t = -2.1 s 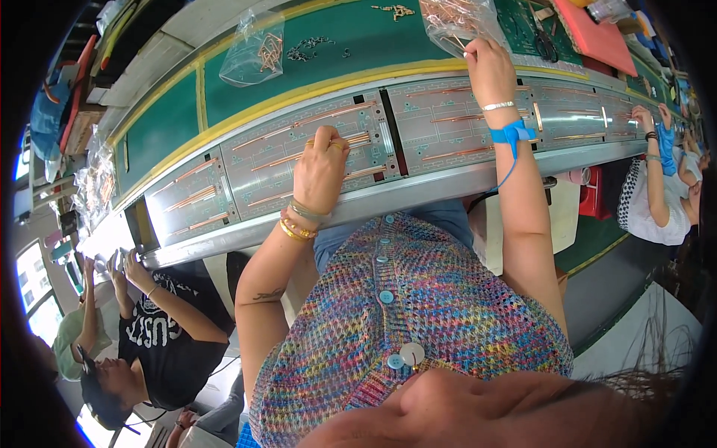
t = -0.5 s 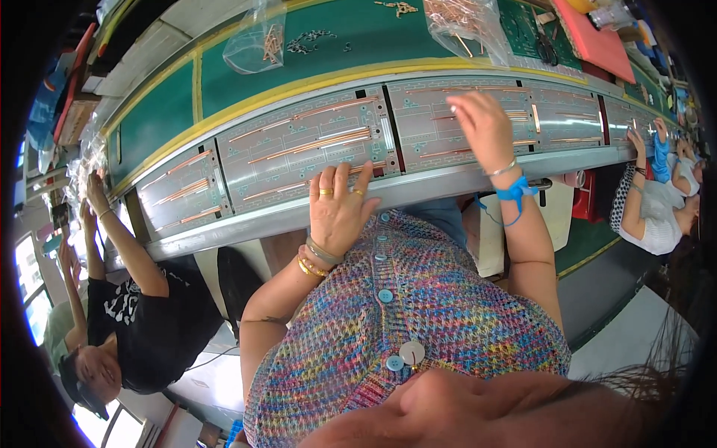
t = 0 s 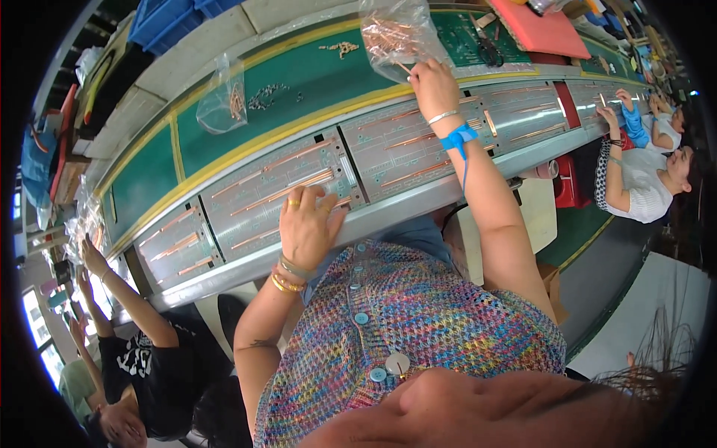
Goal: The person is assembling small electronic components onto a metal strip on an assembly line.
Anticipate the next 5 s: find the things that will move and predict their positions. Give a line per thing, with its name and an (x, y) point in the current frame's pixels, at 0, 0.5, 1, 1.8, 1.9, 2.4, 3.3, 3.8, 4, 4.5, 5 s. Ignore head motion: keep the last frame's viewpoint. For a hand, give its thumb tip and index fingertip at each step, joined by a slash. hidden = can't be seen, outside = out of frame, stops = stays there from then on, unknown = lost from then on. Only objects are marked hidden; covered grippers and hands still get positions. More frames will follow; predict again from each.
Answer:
short thin copper strip: hidden hidden hidden (219, 193) (216, 217) (249, 258) hidden hidden hidden hidden hidden
short thin copper strip: hidden hidden hidden (317, 184) (290, 214) (272, 228) (255, 173) hidden hidden hidden hidden
left hand: (344, 210)/(338, 192) (366, 67)/(364, 66) (366, 53)/(373, 51) (223, 201)/(220, 183) (221, 227)/(218, 206) (252, 262)/(246, 250) (289, 241)/(264, 213) (287, 207)/(259, 174) (291, 206)/(264, 170) (274, 211)/(244, 184) (388, 79)/(391, 72)
right hand: (412, 78)/(417, 75) (394, 85)/(394, 82) (387, 83)/(391, 81) (334, 180)/(327, 176) (312, 208)/(304, 205) (296, 227)/(285, 226) (280, 171)/(271, 168) (302, 172)/(286, 166) (360, 155)/(350, 148) (424, 70)/(430, 70) (429, 82)/(434, 81)

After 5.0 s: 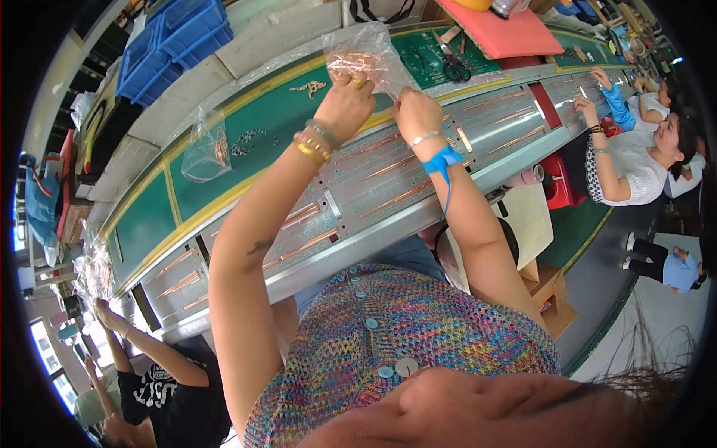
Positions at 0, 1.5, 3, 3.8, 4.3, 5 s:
large clear bag of copper strips: (364, 63) (359, 82) stops
short copper contact strip: hidden (338, 242) (333, 206) stops
tiny brass contact: hidden hidden hidden hidden (313, 86) (294, 130)
left hand: (357, 112)/(359, 105) (331, 246)/(335, 238) (315, 214)/(330, 191) (319, 221)/(335, 198) (317, 95)/(314, 92) (291, 140)/(293, 133)
right hand: (399, 108)/(403, 107) (351, 246)/(348, 238) (348, 213)/(338, 197) (369, 95)/(371, 95) (389, 116)/(386, 107) (349, 214)/(338, 198)

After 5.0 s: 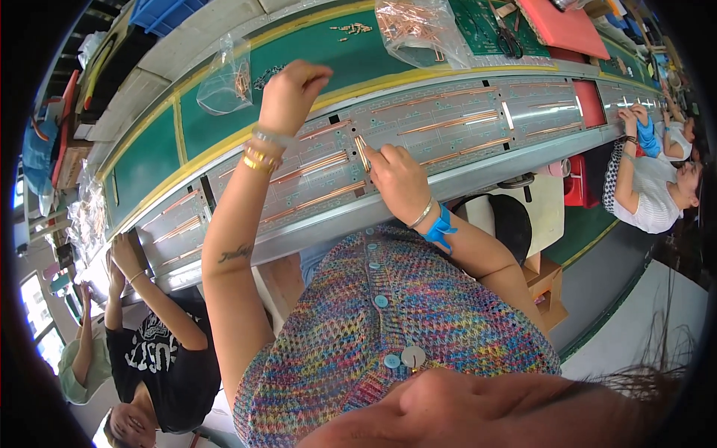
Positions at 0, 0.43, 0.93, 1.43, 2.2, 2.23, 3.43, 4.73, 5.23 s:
tiny brass contact: (330, 72) (320, 170) (349, 166) (354, 170) hidden hidden hidden hidden hidden
tiny dark component: hidden hidden hidden hidden (308, 79) (311, 83) (340, 132) hidden hidden
left hand: (326, 82)/(328, 74) (312, 177)/(317, 167) (347, 174)/(348, 166) (349, 175)/(353, 170) (305, 90)/(306, 85) (307, 92)/(307, 88) (333, 139)/(336, 136) (329, 210)/(330, 203) (328, 212)/(329, 205)
right hand: (376, 170)/(367, 151) (384, 159)/(383, 149) (401, 182)/(400, 173) (397, 182)/(396, 176) stops

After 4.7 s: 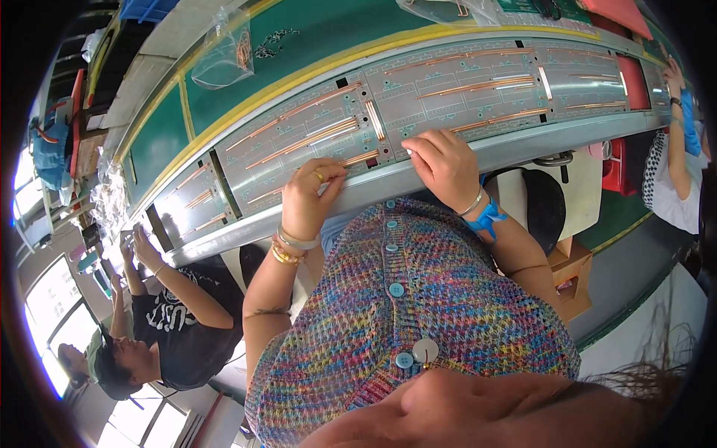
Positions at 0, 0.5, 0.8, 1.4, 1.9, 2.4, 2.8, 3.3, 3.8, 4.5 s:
gray metal fixture plate with copper strips: (300, 146) (300, 146) (300, 146) (300, 146) (300, 146) (300, 146) (300, 146) (300, 146) (311, 132) (368, 102)
tiny dark component: hidden hidden hidden (282, 48) (291, 60) (338, 175) (338, 174) (340, 177) hidden hidden
left hand: (343, 179)/(344, 172) (342, 181)/(343, 174) (340, 181)/(347, 174) (279, 52)/(281, 46) (287, 66)/(287, 61) (337, 185)/(338, 177) (336, 181)/(334, 176) (330, 189)/(337, 181) (255, 205)/(244, 177) (293, 164)/(282, 129)
right hand: (415, 153)/(409, 145) (414, 155)/(410, 146) (415, 154)/(409, 145) (418, 152)/(413, 144) (421, 151)/(416, 143) (419, 153)/(413, 143) (421, 153)/(412, 145) (419, 154)/(412, 146) (345, 205)/(345, 200) (307, 207)/(287, 178)

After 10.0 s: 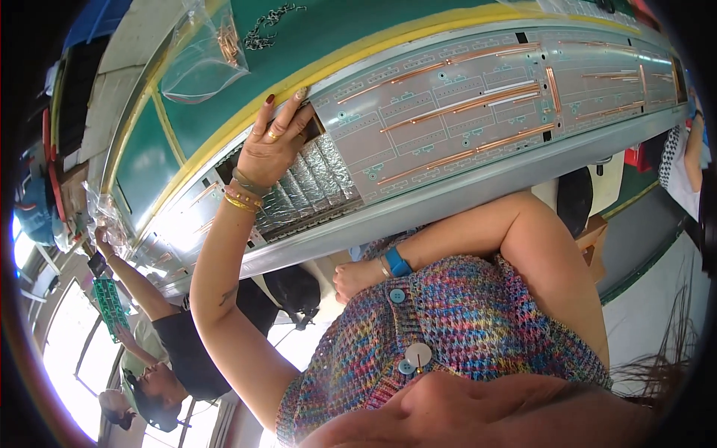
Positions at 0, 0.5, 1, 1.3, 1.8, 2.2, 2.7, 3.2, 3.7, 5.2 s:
left hand: (297, 134)/(313, 115) (299, 130)/(307, 114) (295, 131)/(300, 119) (295, 130)/(296, 123) (299, 127)/(297, 126) (287, 140)/(291, 130) (293, 124)/(292, 125) (288, 127)/(288, 122) (293, 286)/(293, 283) (211, 231)/(196, 229)
right hand: (350, 301)/(350, 291) (350, 304)/(351, 292) (351, 303)/(352, 292) (347, 305)/(347, 294) (348, 303)/(347, 295) (353, 301)/(351, 292) (356, 304)/(353, 295) (358, 305)/(357, 292) (363, 304)/(363, 295) (426, 197)/(415, 161)

